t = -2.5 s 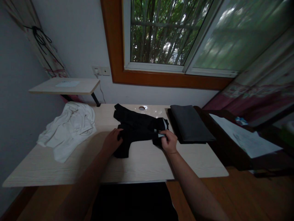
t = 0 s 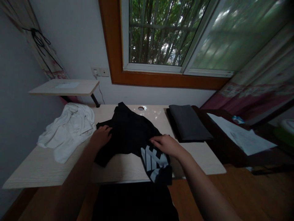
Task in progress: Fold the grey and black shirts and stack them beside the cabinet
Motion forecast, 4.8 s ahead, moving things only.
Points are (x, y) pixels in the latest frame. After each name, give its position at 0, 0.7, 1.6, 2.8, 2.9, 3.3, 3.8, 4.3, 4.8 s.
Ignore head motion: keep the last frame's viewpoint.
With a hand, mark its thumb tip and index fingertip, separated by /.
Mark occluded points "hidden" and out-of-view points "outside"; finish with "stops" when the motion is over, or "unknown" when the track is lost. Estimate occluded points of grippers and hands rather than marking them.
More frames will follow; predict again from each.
black Nike T-shirt: (133, 137) (128, 148) (129, 154) (129, 156) (128, 156) (126, 155) (123, 155) stops
left hand: (111, 134)/(113, 130) (125, 128)/(124, 126) (122, 140)/(124, 134) (122, 135)/(122, 129) (121, 132)/(120, 125) (116, 127)/(113, 120) (113, 124)/(110, 119) stops
right hand: (153, 140)/(150, 140) (144, 153)/(143, 156) (152, 129)/(149, 124) (140, 132)/(140, 126) (141, 131)/(141, 124) (157, 126)/(157, 123) (159, 129)/(158, 129) (167, 123)/(167, 123) (145, 129)/(146, 123)

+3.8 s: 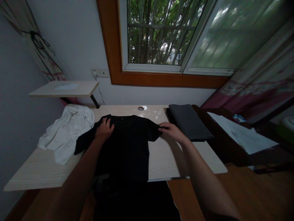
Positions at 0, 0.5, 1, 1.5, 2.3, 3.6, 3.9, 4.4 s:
black Nike T-shirt: (123, 156) (123, 156) (123, 156) (126, 157) (130, 156) (129, 156) (128, 155) (128, 154)
left hand: (113, 125)/(110, 119) (113, 124)/(110, 119) (113, 124)/(110, 119) (113, 127)/(111, 121) (116, 125)/(112, 119) (123, 126)/(125, 121) (122, 124)/(123, 118) (122, 123)/(122, 117)
right hand: (159, 129)/(158, 129) (167, 123)/(167, 123) (145, 130)/(145, 123) (135, 137)/(136, 129) (145, 135)/(145, 127) (138, 127)/(137, 122) (134, 124)/(134, 118) (149, 123)/(148, 118)

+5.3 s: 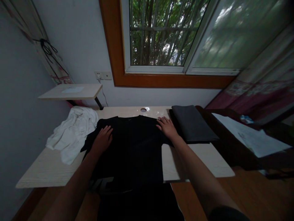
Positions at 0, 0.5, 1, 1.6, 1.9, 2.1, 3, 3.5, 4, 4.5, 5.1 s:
black Nike T-shirt: (130, 157) (130, 158) (132, 152) (133, 142) (133, 142) (133, 142) (130, 142) (131, 133) (130, 130) (131, 129) (130, 127)
left hand: (111, 136)/(113, 130) (114, 143)/(115, 136) (116, 133)/(116, 127) (119, 121)/(119, 117) (119, 121)/(119, 116) (118, 120)/(119, 117) (111, 145)/(113, 138) (114, 131)/(116, 125) (113, 126)/(114, 122) (118, 137)/(120, 132) (119, 134)/(122, 129)
right hand: (157, 126)/(157, 121) (154, 134)/(153, 132) (154, 134)/(152, 129) (152, 122)/(152, 118) (153, 123)/(151, 119) (153, 125)/(151, 121) (156, 143)/(152, 140) (154, 131)/(150, 126) (157, 130)/(154, 126) (156, 133)/(153, 129) (155, 134)/(152, 130)

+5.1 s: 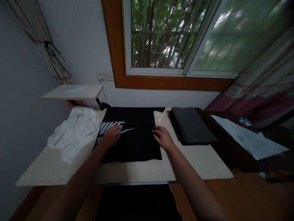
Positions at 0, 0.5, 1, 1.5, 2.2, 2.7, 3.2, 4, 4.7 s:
black Nike T-shirt: (130, 127) (130, 127) (130, 127) (129, 127) (130, 127) (132, 128) (132, 128) (133, 128) (134, 134)
left hand: (119, 134)/(122, 129) (132, 159)/(137, 151) (132, 153)/(134, 153) (130, 148)/(131, 149) (132, 151)/(132, 153) (131, 151)/(133, 151) (128, 153)/(131, 152) (116, 134)/(116, 129) (115, 145)/(117, 137)
right hand: (155, 134)/(152, 131) (155, 133)/(152, 129) (152, 144)/(150, 142) (161, 151)/(156, 147) (168, 151)/(165, 144) (178, 153)/(172, 149) (178, 155)/(174, 157) (156, 132)/(155, 129) (160, 141)/(159, 139)

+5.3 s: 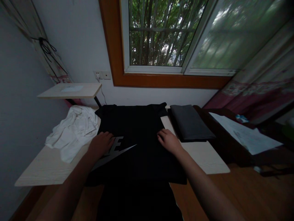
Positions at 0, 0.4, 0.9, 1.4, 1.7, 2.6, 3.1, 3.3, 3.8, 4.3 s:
black Nike T-shirt: (133, 138) (133, 143) (133, 149) (133, 154) (133, 156) (131, 155) (129, 155) stops
left hand: (114, 139)/(113, 139) (111, 139)/(109, 141) (111, 138)/(112, 137) (110, 140)/(110, 139) (108, 140)/(107, 139) (117, 132)/(117, 125) (115, 132)/(118, 125) (116, 134)/(120, 128) (148, 143)/(152, 137) (144, 128)/(145, 123)
right hand: (159, 137)/(157, 136) (157, 139)/(159, 143) (157, 137)/(155, 134) (157, 137)/(155, 135) (162, 134)/(159, 132) (167, 128)/(167, 125) (166, 127)/(168, 126) (166, 124)/(167, 123) (169, 120)/(174, 114) (158, 125)/(155, 118)

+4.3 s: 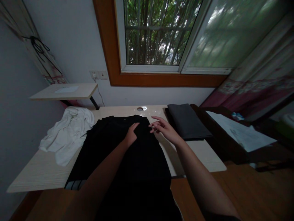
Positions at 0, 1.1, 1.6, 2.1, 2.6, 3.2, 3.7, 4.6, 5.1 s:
black Nike T-shirt: (124, 157) (125, 158) (126, 157) (129, 156) (135, 154) stops
left hand: (142, 129)/(143, 124) (135, 133)/(139, 130) (137, 136)/(138, 129) (131, 136)/(129, 128) (126, 132)/(124, 125) (123, 128)/(119, 122) (124, 123)/(123, 117) (123, 120)/(119, 115) (123, 120)/(120, 115)
right hand: (155, 125)/(152, 118) (162, 142)/(159, 138) (141, 132)/(143, 125) (145, 131)/(149, 124) (150, 129)/(154, 122) (146, 126)/(149, 121) (146, 126)/(149, 120) unknown

